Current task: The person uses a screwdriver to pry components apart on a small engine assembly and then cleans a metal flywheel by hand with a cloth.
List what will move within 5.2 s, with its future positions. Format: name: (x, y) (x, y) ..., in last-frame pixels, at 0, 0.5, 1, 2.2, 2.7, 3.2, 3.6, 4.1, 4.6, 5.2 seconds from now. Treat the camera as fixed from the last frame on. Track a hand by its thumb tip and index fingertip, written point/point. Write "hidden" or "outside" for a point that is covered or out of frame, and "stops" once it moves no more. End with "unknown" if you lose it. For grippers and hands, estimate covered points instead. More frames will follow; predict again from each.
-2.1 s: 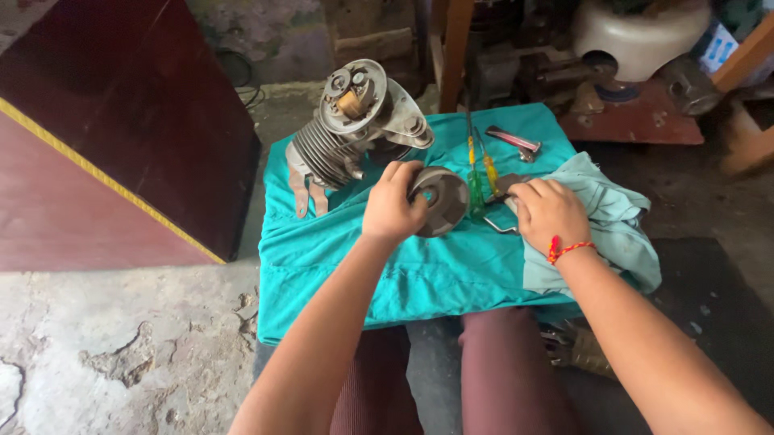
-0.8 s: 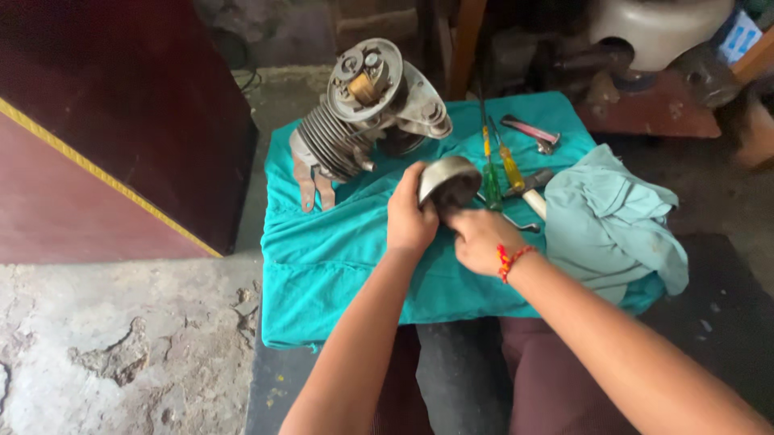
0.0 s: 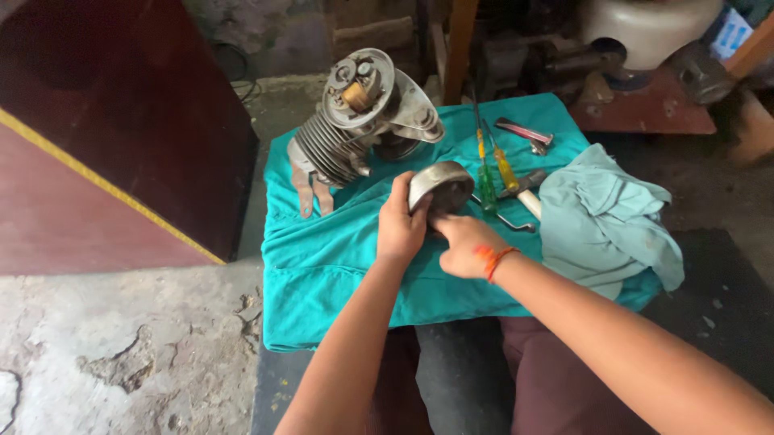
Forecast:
round metal flywheel: (440, 191) (440, 192) (442, 180) (446, 186) (449, 187) (449, 184) (455, 184) (454, 185) (455, 185) (472, 180)
small brown piece of sandpaper: (434, 219) (446, 204) (457, 190) (450, 230) (451, 208) (446, 212) (455, 227) hidden hidden hidden
left hand: (428, 193)/(414, 172) (428, 194)/(411, 175) (441, 199)/(414, 170) (440, 199)/(414, 179) (442, 198)/(417, 179) (441, 197)/(417, 183) (445, 199)/(421, 185) (443, 199)/(416, 187) (441, 195)/(416, 186) (493, 180)/(476, 157)
right hand: (444, 250)/(419, 214) (435, 248)/(417, 223) (492, 234)/(460, 195) (454, 258)/(425, 217) (465, 254)/(445, 210) (443, 248)/(425, 210) (447, 255)/(418, 201) (475, 239)/(463, 228) (473, 233)/(456, 213) (450, 233)/(444, 214)

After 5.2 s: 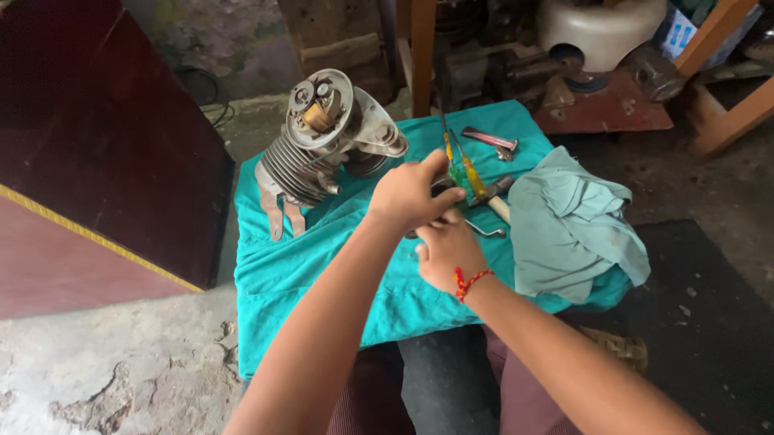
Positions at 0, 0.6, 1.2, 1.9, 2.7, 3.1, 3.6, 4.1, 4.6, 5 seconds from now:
round metal flywheel: (438, 193) (418, 226) (422, 228) (412, 223) (410, 227) (411, 222) stops
small brown piece of sandpaper: hidden (434, 246) (446, 228) (460, 205) (427, 237) (416, 232) (419, 221) (421, 211) (410, 227) (412, 229)
left hand: (457, 192)/(441, 171) (462, 187)/(430, 185) (442, 183)/(428, 183) (425, 179)/(417, 178) (431, 181)/(423, 181) (431, 181)/(423, 181) (425, 180)/(421, 178) (419, 178)/(421, 175) (431, 177)/(428, 178) (434, 171)/(428, 178)
right hand: (421, 247)/(414, 228) (443, 280)/(441, 256) (430, 269)/(435, 258) (475, 201)/(470, 193) (425, 227)/(421, 207) (418, 261)/(407, 240) (422, 259)/(417, 249) (448, 231)/(425, 210) (409, 240)/(404, 222) (443, 256)/(426, 235)

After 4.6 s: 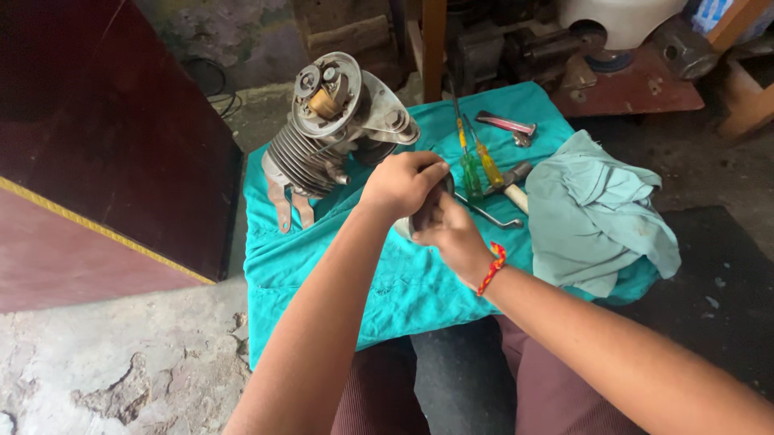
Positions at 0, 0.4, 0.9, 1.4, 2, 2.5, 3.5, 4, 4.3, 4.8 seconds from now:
left hand: (445, 165)/(441, 166) (447, 159)/(441, 166) (454, 165)/(449, 169) (454, 159)/(448, 162) (450, 168)/(449, 167) (448, 171)/(447, 166) (455, 173)/(457, 172) (466, 168)/(461, 177) stops
right hand: (421, 231)/(416, 212) (457, 247)/(439, 226) (434, 259)/(418, 225) (447, 247)/(436, 232) (448, 260)/(423, 227) (457, 250)/(432, 233) (422, 221)/(417, 216) (440, 231)/(441, 230) (439, 233)/(439, 233) (439, 234)/(434, 231)

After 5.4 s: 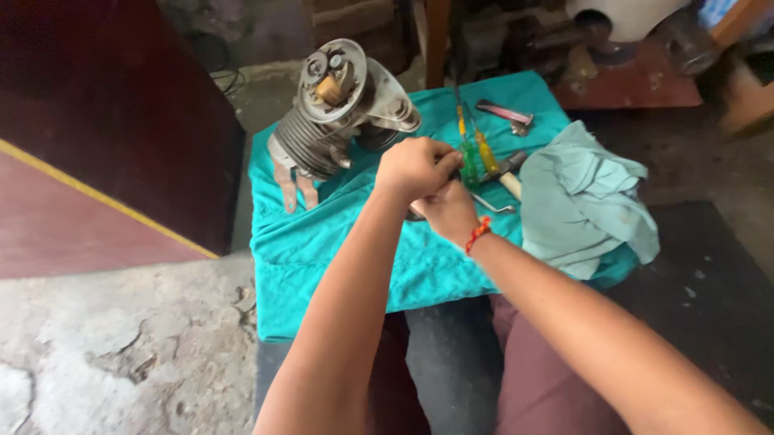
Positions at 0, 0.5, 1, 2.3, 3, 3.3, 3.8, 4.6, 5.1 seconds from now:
round metal flywheel: (426, 193) (422, 187) (437, 186) (430, 194) (431, 187) (431, 193) (425, 193) (425, 174) (437, 170)
small brown piece of sandpaper: hidden hidden hidden hidden hidden (451, 207) (458, 197) (462, 189) (457, 205)
left hand: (459, 160)/(453, 162) (454, 155)/(449, 159) (457, 146)/(454, 150) (461, 155)/(458, 156) (454, 147)/(449, 148) (446, 141)/(445, 145) (442, 157)/(433, 150) (414, 157)/(417, 141) (420, 156)/(426, 143)
right hand: (408, 191)/(409, 193) (432, 211)/(433, 209) (441, 240)/(429, 214) (442, 214)/(434, 188) (426, 225)/(408, 204) (459, 218)/(455, 194) (458, 209)/(462, 199) (469, 208)/(473, 202) (470, 210)/(469, 202)

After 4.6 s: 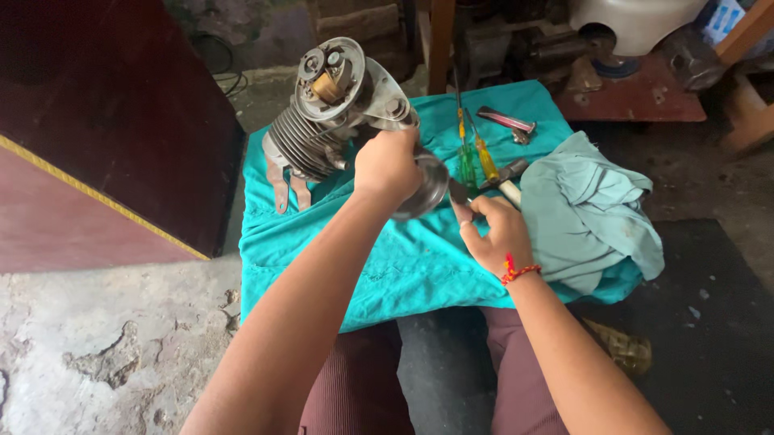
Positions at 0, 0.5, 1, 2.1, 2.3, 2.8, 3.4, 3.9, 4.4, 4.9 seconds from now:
round metal flywheel: (422, 185) (435, 181) (440, 186) (443, 187) (444, 185) (446, 182) (439, 172) (438, 172) (436, 169) (432, 178)
small brown piece of sandpaper: (460, 201) (454, 217) (440, 226) (433, 224) (432, 228) (445, 206) hidden hidden hidden hidden
left hand: (411, 167)/(415, 151) (418, 166)/(425, 153) (430, 169)/(439, 158) (444, 175)/(442, 162) (442, 173)/(440, 163) (446, 182)/(438, 163) (451, 175)/(436, 154) stops
right hand: (466, 221)/(471, 215) (467, 223)/(467, 214) (465, 228)/(462, 226) (453, 232)/(447, 225) (451, 238)/(443, 227) (433, 218)/(423, 211) (421, 222)/(414, 204) (426, 215)/(409, 213) (427, 217)/(415, 200) (437, 216)/(424, 199)

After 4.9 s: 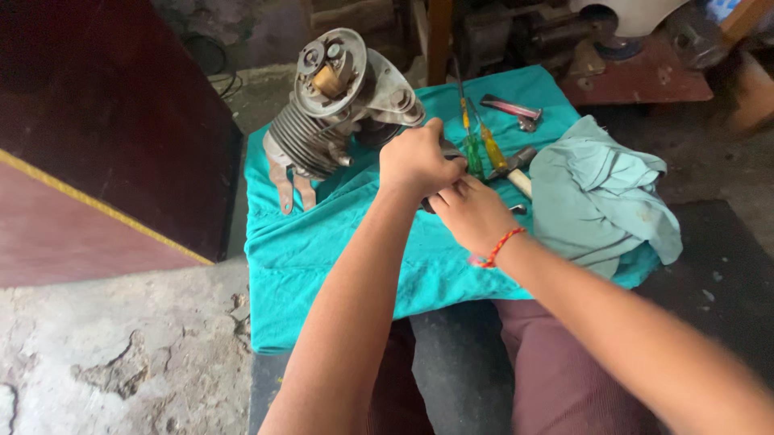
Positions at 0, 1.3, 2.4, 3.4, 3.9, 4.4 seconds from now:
left hand: (458, 163)/(438, 142) (449, 213)/(461, 181) (439, 212)/(441, 186) (440, 229)/(431, 186) (446, 213)/(445, 175) (425, 211)/(426, 195)
right hand: (445, 208)/(431, 191) (455, 168)/(466, 143) (450, 173)/(458, 142) (451, 175)/(459, 145) stops

